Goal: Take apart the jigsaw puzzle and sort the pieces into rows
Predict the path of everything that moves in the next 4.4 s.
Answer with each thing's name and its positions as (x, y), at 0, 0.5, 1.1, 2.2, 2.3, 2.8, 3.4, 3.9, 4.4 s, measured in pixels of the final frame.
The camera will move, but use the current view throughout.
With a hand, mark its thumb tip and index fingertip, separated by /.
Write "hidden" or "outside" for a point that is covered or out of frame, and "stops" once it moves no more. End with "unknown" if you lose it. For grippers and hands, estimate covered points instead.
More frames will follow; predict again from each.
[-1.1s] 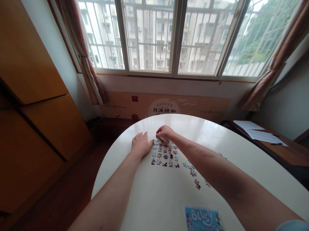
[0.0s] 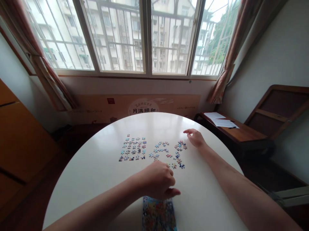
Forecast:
pink jigsaw piece: hidden (183, 143) (180, 139) (163, 139) (163, 139) (160, 138) stops
left hand: (178, 192)/(164, 189) (182, 191)/(172, 185) (176, 150)/(169, 142) (173, 153)/(171, 145) (173, 153)/(171, 146) (174, 154)/(171, 146) (162, 151)/(163, 148) (165, 153)/(166, 151) (165, 153)/(166, 150)
right hand: (189, 135)/(183, 133) (188, 140)/(182, 142) (186, 139)/(181, 140) (168, 137)/(163, 139) (169, 135)/(163, 137) (167, 138)/(160, 139) (170, 143)/(167, 143) (167, 137)/(165, 138) (167, 138)/(165, 139)

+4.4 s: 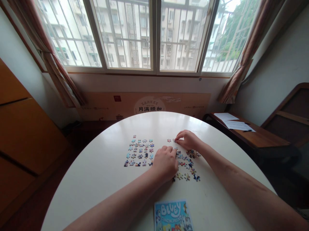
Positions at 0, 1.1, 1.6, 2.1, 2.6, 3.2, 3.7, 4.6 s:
light blue jigsaw piece: hidden (176, 148) (179, 141) (177, 141) stops
dark blue and white jigsaw piece: hidden hidden hidden hidden (192, 143) (182, 141) (181, 141) (180, 141)
left hand: (175, 159)/(176, 156) (173, 158)/(174, 157) (173, 158)/(173, 157) (173, 158)/(174, 157) (172, 157)/(174, 157) (173, 158)/(173, 157) (173, 158)/(173, 157) (160, 144)/(163, 147)
right hand: (176, 141)/(175, 142) (178, 148)/(176, 148) (180, 142)/(178, 143) (178, 141)/(177, 143) (193, 142)/(191, 141) (182, 139)/(181, 140) (181, 141)/(180, 141) (180, 139)/(178, 141)

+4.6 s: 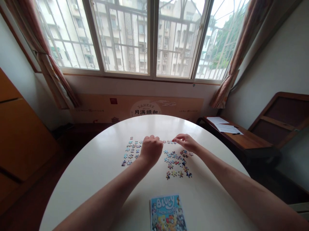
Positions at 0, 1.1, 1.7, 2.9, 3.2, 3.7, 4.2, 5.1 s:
left hand: (157, 144)/(159, 147) (162, 155)/(163, 159) (160, 155)/(162, 158) (158, 152)/(161, 156) (162, 154)/(164, 157) (162, 152)/(164, 153) (162, 150)/(164, 150) (167, 156)/(174, 157)
right hand: (175, 140)/(173, 142) (180, 142)/(180, 142) (179, 143)/(178, 142) (177, 147)/(169, 149) (173, 148)/(170, 152) (175, 148)/(170, 150) (177, 145)/(170, 146) (181, 150)/(174, 154)

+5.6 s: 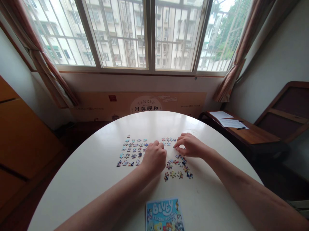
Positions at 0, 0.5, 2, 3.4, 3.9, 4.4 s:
right hand: (177, 149)/(175, 151) (176, 147)/(175, 150) (180, 146)/(179, 149) (178, 145)/(176, 147) (187, 146)/(186, 147) (186, 145)/(184, 146)

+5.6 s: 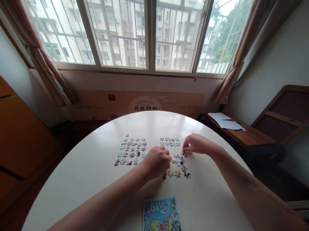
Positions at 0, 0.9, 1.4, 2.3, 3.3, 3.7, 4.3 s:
orange and blue jigsaw piece: (184, 152) (183, 142) (183, 140) stops
blue and white jigsaw piece: hidden (169, 161) (164, 153) (162, 150) stops
left hand: (165, 160)/(165, 166) (161, 162)/(173, 165) (160, 162)/(165, 159) (155, 156)/(161, 151) (155, 158)/(164, 159) (160, 162)/(166, 168) (158, 163)/(167, 165)
right hand: (185, 150)/(184, 152) (183, 140)/(185, 143) (183, 137)/(183, 141) (185, 139)/(181, 141) (192, 145)/(189, 146) (188, 145)/(184, 146) (192, 150)/(191, 151)

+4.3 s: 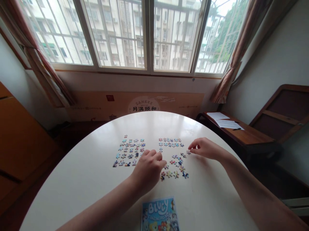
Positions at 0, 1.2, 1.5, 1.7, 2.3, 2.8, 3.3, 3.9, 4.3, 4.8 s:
multicolored jigsaw piece: (189, 152) (176, 153) (168, 152) (168, 152) (169, 153) (166, 151) stops
red and blue jigsaw piece: hidden hidden (166, 166) (166, 166) (166, 166) (166, 166) (166, 166) (166, 167) (171, 155) (175, 153)
orange and purple jigsaw piece: (162, 178) (162, 178) (162, 178) (162, 178) (162, 178) (162, 178) (162, 178) (163, 178) (159, 165) (162, 160)
left hand: (156, 164)/(165, 166) (175, 169)/(173, 160) (152, 149)/(148, 156) (158, 157)/(157, 158) (166, 163)/(162, 164) (125, 209)/(126, 214) (148, 177)/(142, 185) (152, 176)/(161, 182) (149, 172)/(156, 171) (150, 169)/(161, 164)
right hand: (190, 150)/(189, 151) (178, 153)/(175, 155) (172, 154)/(168, 154) (172, 154)/(168, 155) (174, 154)/(170, 155) (171, 153)/(166, 153) (171, 153)/(166, 152) (174, 165)/(164, 169) (180, 155)/(169, 158) (182, 152)/(174, 154)

